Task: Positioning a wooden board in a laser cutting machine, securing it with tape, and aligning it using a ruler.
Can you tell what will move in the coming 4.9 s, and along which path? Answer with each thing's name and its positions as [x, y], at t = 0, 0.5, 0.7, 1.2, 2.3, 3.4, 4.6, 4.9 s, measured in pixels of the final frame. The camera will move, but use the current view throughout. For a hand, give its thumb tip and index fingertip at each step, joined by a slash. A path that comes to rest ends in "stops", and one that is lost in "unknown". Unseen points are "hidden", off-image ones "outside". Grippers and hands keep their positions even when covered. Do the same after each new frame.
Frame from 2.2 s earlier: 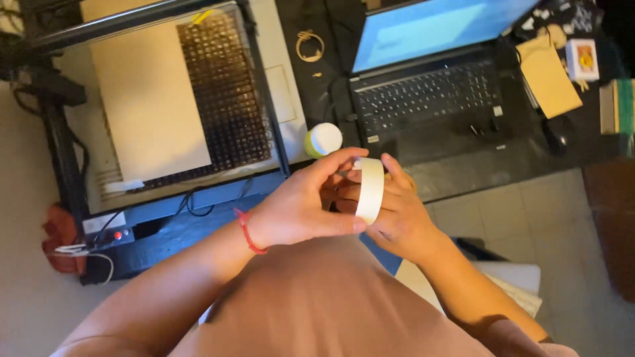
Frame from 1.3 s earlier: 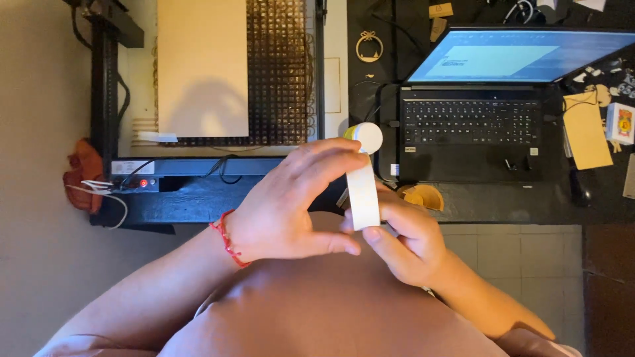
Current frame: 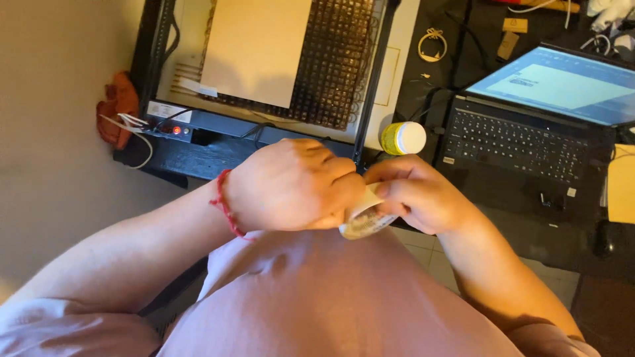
roll of masking tape: [369, 212] [366, 210] [363, 210] [352, 197] [317, 170] [281, 164] stops
left hand: [352, 199]/[339, 194] [332, 192]/[327, 197] [329, 188]/[309, 198] [312, 198]/[305, 205] [285, 190]/[276, 187] [80, 125]/[96, 114] [89, 152]/[99, 153] [80, 154]/[83, 157]
right hand: [382, 194]/[374, 193] [361, 174]/[364, 182] [358, 174]/[360, 183] [347, 155]/[334, 155] [290, 183]/[295, 186] [261, 131]/[261, 115] outside outside

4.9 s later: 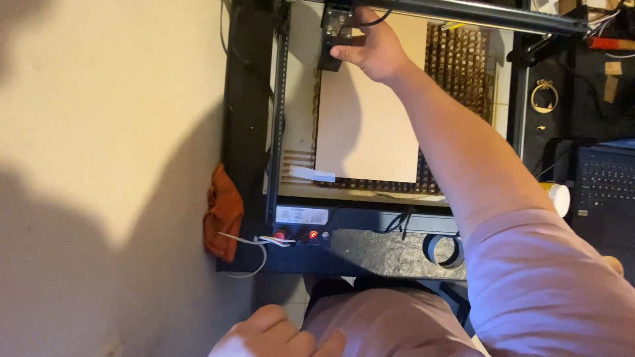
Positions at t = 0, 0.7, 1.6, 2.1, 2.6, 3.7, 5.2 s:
black laser head module: [336, 36] [343, 36] [344, 35] [342, 26] hidden [332, 159] [346, 28]
left hand: [330, 342]/[329, 344] [351, 352]/[336, 353] [329, 355]/[342, 346] [328, 352]/[343, 344] [320, 339]/[332, 334] [322, 334]/[329, 343] [309, 325]/[318, 319]
right hand: [332, 49]/[352, 12] [341, 49]/[352, 19] [339, 48]/[347, 14] [344, 24]/outside unknown

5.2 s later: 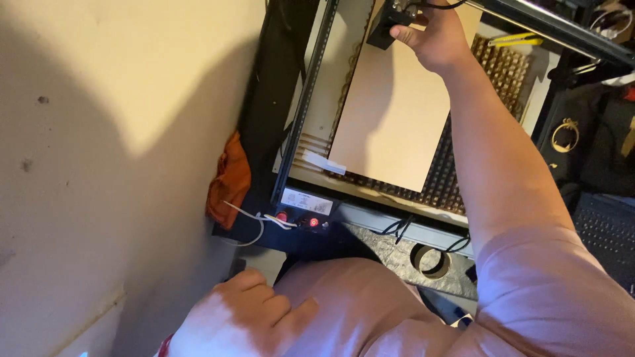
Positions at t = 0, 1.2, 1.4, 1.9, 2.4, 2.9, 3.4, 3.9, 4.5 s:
strip of masking tape: hidden [423, 191] [428, 197] [444, 154] [440, 152] [426, 171] [427, 172] [426, 170] [404, 182]
plain wooden board: [402, 94] [402, 94] [402, 94] [411, 82] [409, 78] [407, 79] [406, 78] [407, 79] [399, 106]
black laser head module: [392, 22] outside outside outside outside outside outside outside hidden
left hand: [300, 312]/[309, 308] [431, 205]/[439, 158] [435, 183]/[443, 143] [351, 122]/[347, 96] [358, 116]/[356, 83] [369, 101]/[359, 67] [375, 100]/[370, 57] [363, 86]/[365, 60] [362, 135]/[371, 59]
right hand: [391, 26]/outside [424, 212]/[419, 206] [433, 209]/[432, 207] [424, 184]/[447, 167] [421, 185]/[445, 167] [420, 185]/[440, 169] [422, 187]/[441, 170] [423, 186]/[440, 168] [416, 184]/[423, 199]

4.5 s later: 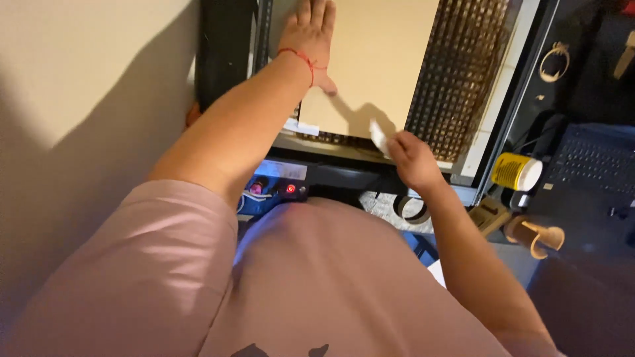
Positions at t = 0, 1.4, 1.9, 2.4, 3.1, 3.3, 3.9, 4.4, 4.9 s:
strip of masking tape: [380, 139] [353, 141] [380, 132] [416, 121] [406, 116] [405, 117] [402, 120] [404, 117] [399, 122]
left hand: [333, 93]/[333, 2] [364, 120]/[381, 71] [369, 119]/[382, 70] [386, 115]/[395, 65] [407, 116]/[420, 76] [405, 118]/[420, 76] [406, 120]/[421, 77] [409, 118]/[421, 75] [402, 108]/[419, 76]
right hand: [392, 141]/[400, 154] [372, 141]/[380, 145] [396, 136]/[401, 143] [415, 133]/[414, 137] [406, 130]/[404, 139] [405, 132]/[404, 140] [400, 140]/[407, 154] [399, 143]/[397, 150] [410, 116]/[407, 124]

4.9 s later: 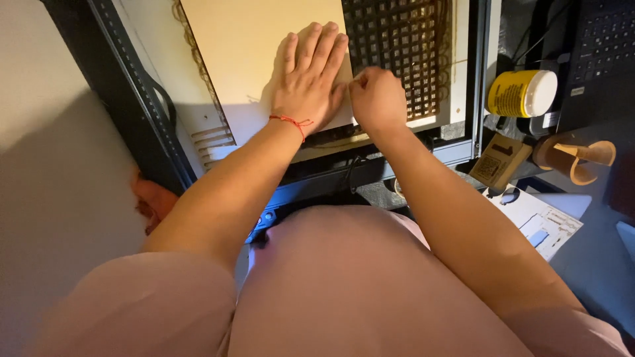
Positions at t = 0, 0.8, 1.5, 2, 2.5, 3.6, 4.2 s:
left hand: [344, 82]/[344, 37] [344, 83]/[344, 38] [351, 88]/[348, 34] [347, 90]/[352, 70] [341, 92]/[343, 67] [344, 95]/[344, 72] [355, 83]/[354, 67]
right hand: [359, 85]/[360, 95] [363, 71]/[361, 84] [363, 114]/[366, 123] [360, 139]/[363, 119] [361, 99]/[360, 69] [451, 242]/[455, 225] [427, 309]/[428, 299]

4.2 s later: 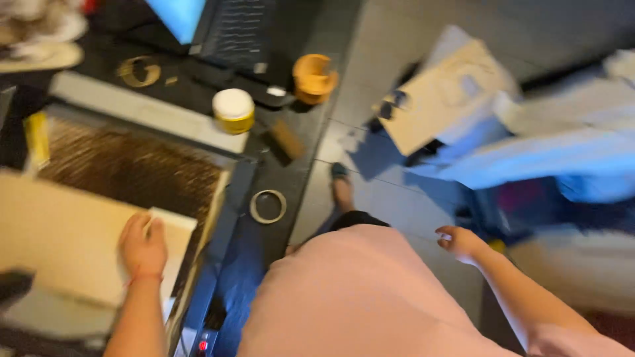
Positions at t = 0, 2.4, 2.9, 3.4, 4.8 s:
teal plastic ruler: hidden outside [487, 126] [477, 143] [478, 106]
engraved wooden sheet with cutouts: [443, 97] [443, 97] [443, 97] [443, 97] [454, 90]
right hand: [439, 242]/[435, 232] outside [500, 112]/[502, 105] [493, 129]/[488, 133] [487, 104]/[489, 106]

